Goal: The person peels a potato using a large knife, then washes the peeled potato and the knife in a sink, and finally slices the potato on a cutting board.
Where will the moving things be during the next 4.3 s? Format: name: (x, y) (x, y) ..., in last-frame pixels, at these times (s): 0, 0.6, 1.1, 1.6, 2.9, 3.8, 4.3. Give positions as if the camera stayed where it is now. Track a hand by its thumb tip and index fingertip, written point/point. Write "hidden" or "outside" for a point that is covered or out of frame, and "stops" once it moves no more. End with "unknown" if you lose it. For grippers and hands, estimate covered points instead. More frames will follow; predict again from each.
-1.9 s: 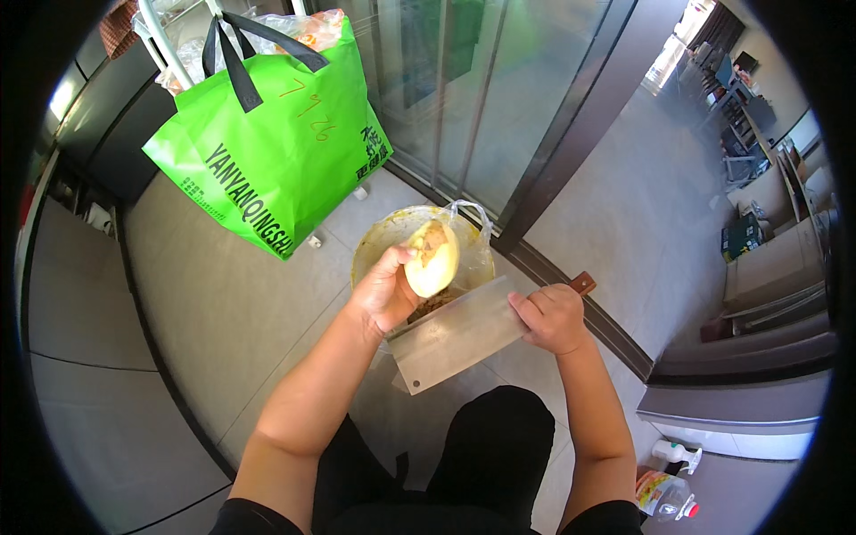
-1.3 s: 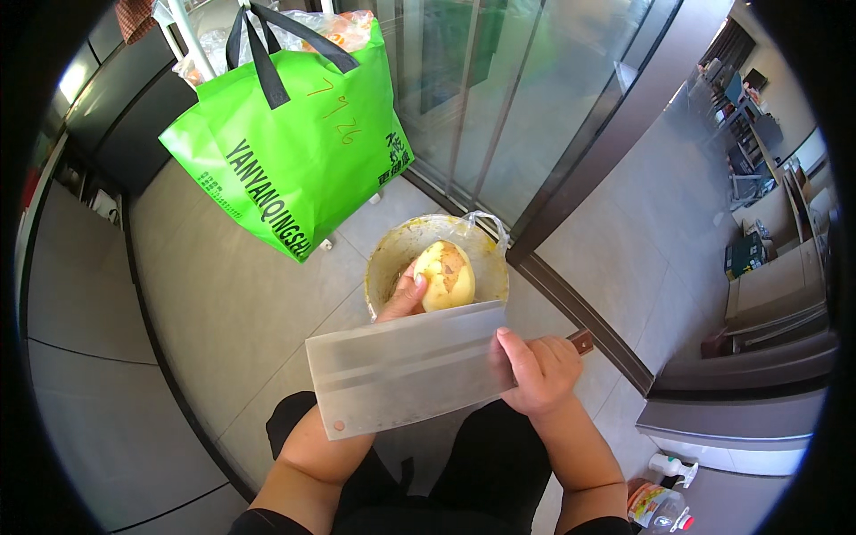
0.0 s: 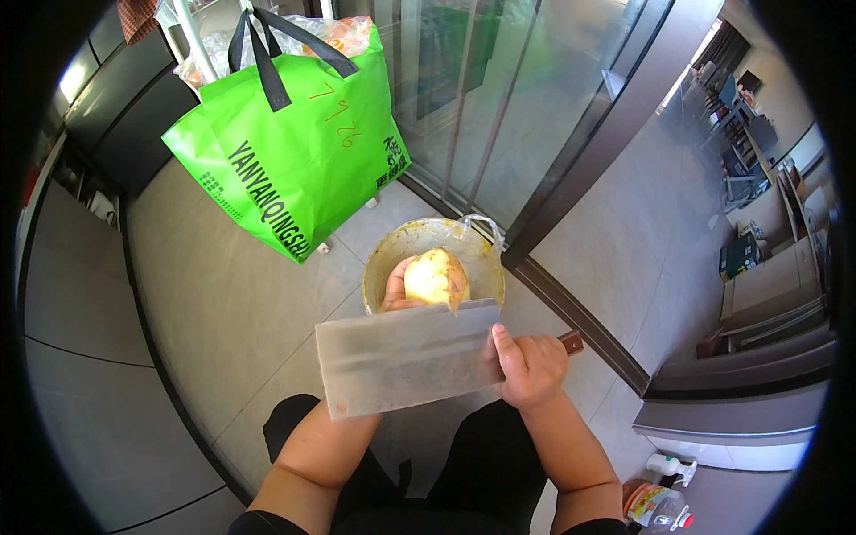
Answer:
potato: (436, 280) (426, 285) (433, 336) (430, 292) (432, 295) stops
cleaver with wooden handle: (415, 357) (422, 349) (447, 294) (403, 365) (415, 355) (409, 348) (404, 362)
left hand: (434, 298)/(417, 254) (394, 272)/(404, 264) (406, 315)/(422, 286) (412, 302)/(418, 278) (410, 296)/(412, 277) (417, 310)/(430, 284) (413, 311)/(419, 285)
right hand: (500, 334)/(499, 325) (505, 329)/(506, 322) (513, 312)/(516, 302) (482, 337)/(481, 329) (496, 329)/(497, 321) (492, 327)/(493, 318) (487, 332)/(486, 325)

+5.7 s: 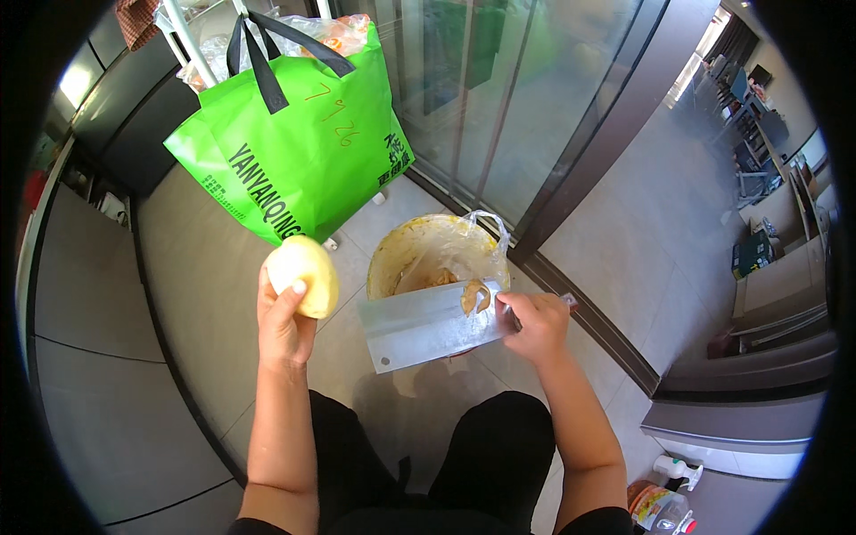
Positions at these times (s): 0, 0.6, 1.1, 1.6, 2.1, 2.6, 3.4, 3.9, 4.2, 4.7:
potato: (304, 276) (445, 256) (428, 240) (395, 281) (168, 462) hidden hidden hidden hidden hidden
cleaver with wooden handle: (435, 324) (443, 357) (449, 346) (474, 323) (125, 232) hidden hidden hidden hidden hidden
left hand: (301, 281)/(291, 245) (436, 241)/(450, 235) (427, 229)/(429, 218) (388, 266)/(398, 255) (128, 446)/(177, 418) unknown
right hand: (503, 306)/(504, 300) (497, 332)/(492, 319) (508, 322)/(500, 310) (521, 345)/(526, 332) (309, 511)/(350, 524) unknown

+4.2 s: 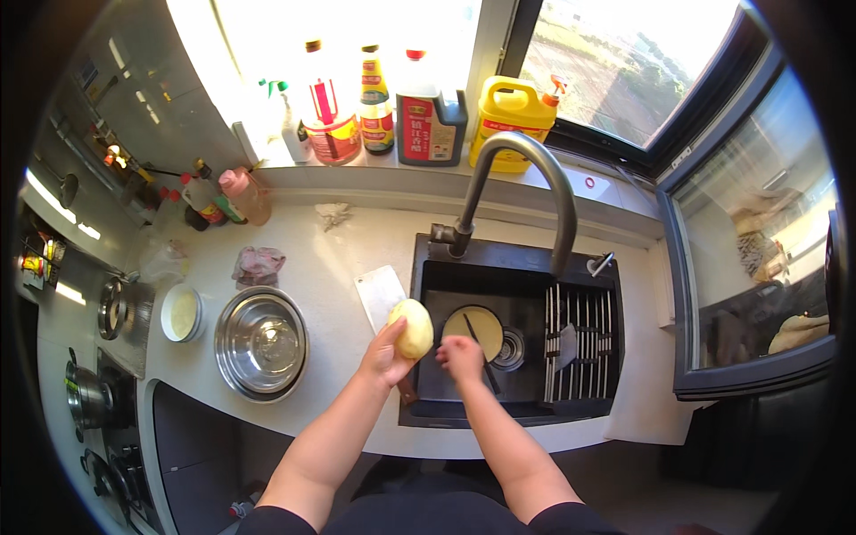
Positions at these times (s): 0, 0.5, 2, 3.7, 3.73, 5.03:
potato: (411, 329) (419, 320) (492, 325) (490, 340) stops
left hand: (403, 318)/(411, 310) (409, 307)/(413, 302) (477, 309)/(486, 321) (485, 318)/(479, 323) (485, 318)/(479, 324) (487, 324)/(484, 335)
right hand: (445, 338)/(441, 341) (480, 263)/(475, 260) (494, 317)/(507, 312) (504, 336)/(489, 321) (504, 336)/(489, 321) (512, 324)/(502, 326)

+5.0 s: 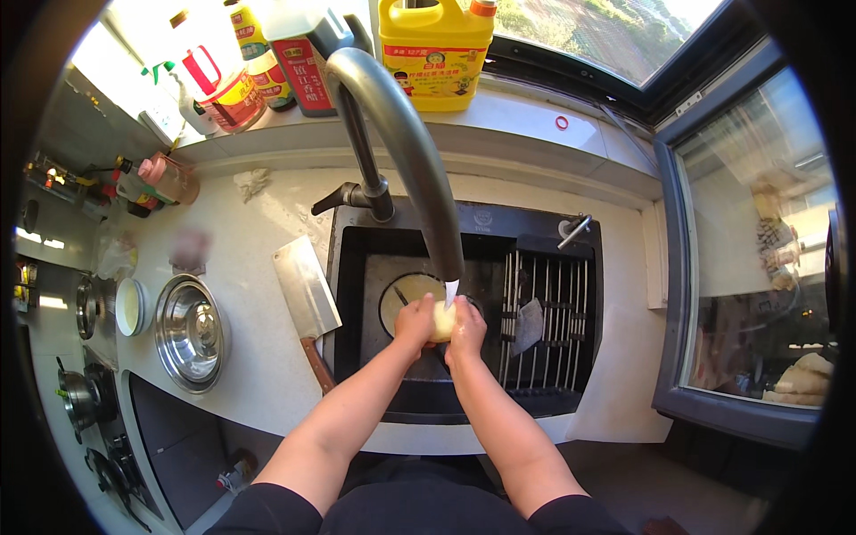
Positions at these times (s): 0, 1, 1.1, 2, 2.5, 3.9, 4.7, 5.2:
potato: (440, 321) (372, 253) (364, 242) (405, 327) (462, 356) (529, 440) (315, 496) (241, 461)
white cutting board: (622, 391) (622, 391) (622, 391) (622, 391) (622, 391) (585, 428) (385, 452) (290, 444)
left hand: (432, 297)/(433, 308) (394, 264)/(379, 251) (376, 239)/(360, 227) (414, 303)/(415, 312) (468, 331)/(472, 340) (545, 439)/(532, 422) (312, 502)/(319, 475) (227, 461)/(239, 431)
right hand: (462, 298)/(451, 299) (451, 301)/(448, 295) (447, 299)/(445, 294) (424, 349)/(446, 325) (500, 358)/(493, 351) (565, 466)/(568, 454) (392, 514)/(404, 487) (303, 501)/(315, 479)

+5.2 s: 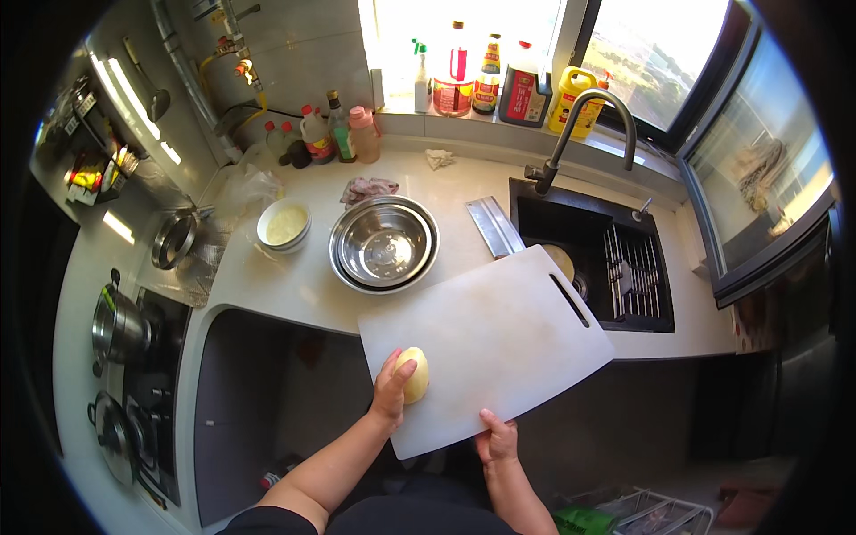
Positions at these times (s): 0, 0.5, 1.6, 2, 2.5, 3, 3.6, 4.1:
potato: (412, 374) (356, 357) (345, 293) (340, 294) (425, 328) (428, 338) (426, 344) (436, 317)
cleaver with wooden handle: (495, 229) (495, 229) (495, 229) (495, 229) (517, 230) (521, 228) (546, 241) (542, 230)
white cutting board: (479, 346) (427, 355) (405, 290) stops
nested steel bowls: (384, 243) (384, 243) (378, 187) stops
left hand: (410, 361)/(408, 348) (354, 344)/(359, 334) (345, 280)/(350, 276) (339, 283)/(351, 285) (420, 303)/(431, 318) (417, 314)/(433, 326) (419, 320)/(437, 334) (431, 294)/(440, 309)
right hand: (481, 413)/(492, 390) (400, 418)/(410, 406) (387, 340)/(381, 348) (382, 362)/(386, 379) (496, 266)/(508, 281) (497, 266)/(507, 275) (517, 265)/(525, 280) (531, 264)/(538, 278)

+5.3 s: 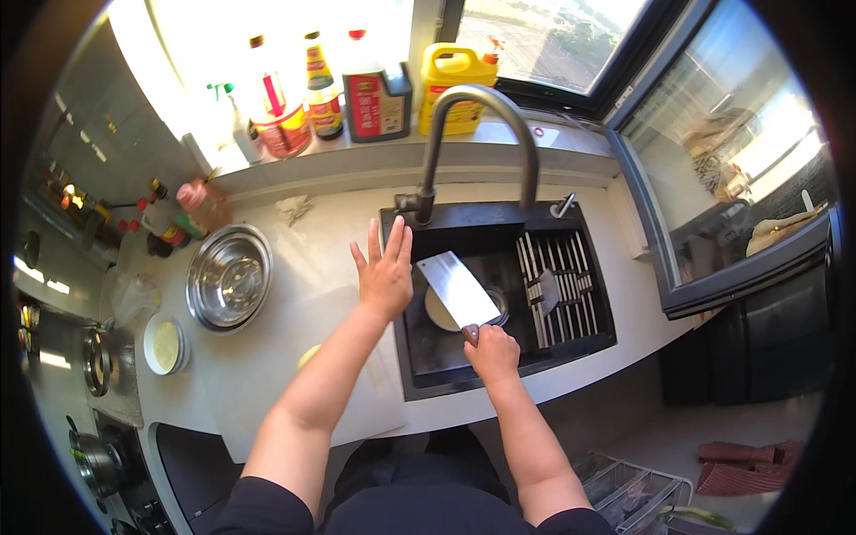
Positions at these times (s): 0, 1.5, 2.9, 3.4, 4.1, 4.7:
potato: (309, 356) (309, 356) (309, 356) (309, 356) (309, 356) (335, 355)
cleaver with wooden handle: (459, 290) (485, 269) (492, 255) (503, 274) (473, 289) (415, 324)
left hand: (402, 266)/(405, 231) (493, 309)/(477, 291) (424, 230)/(392, 226) (448, 252)/(425, 243) (449, 334)/(435, 299) (350, 363)/(346, 335)
right hand: (469, 343)/(480, 339) (518, 311)/(522, 303) (486, 270)/(489, 278) (507, 301)/(508, 307) (507, 336)/(507, 316) (437, 380)/(477, 347)

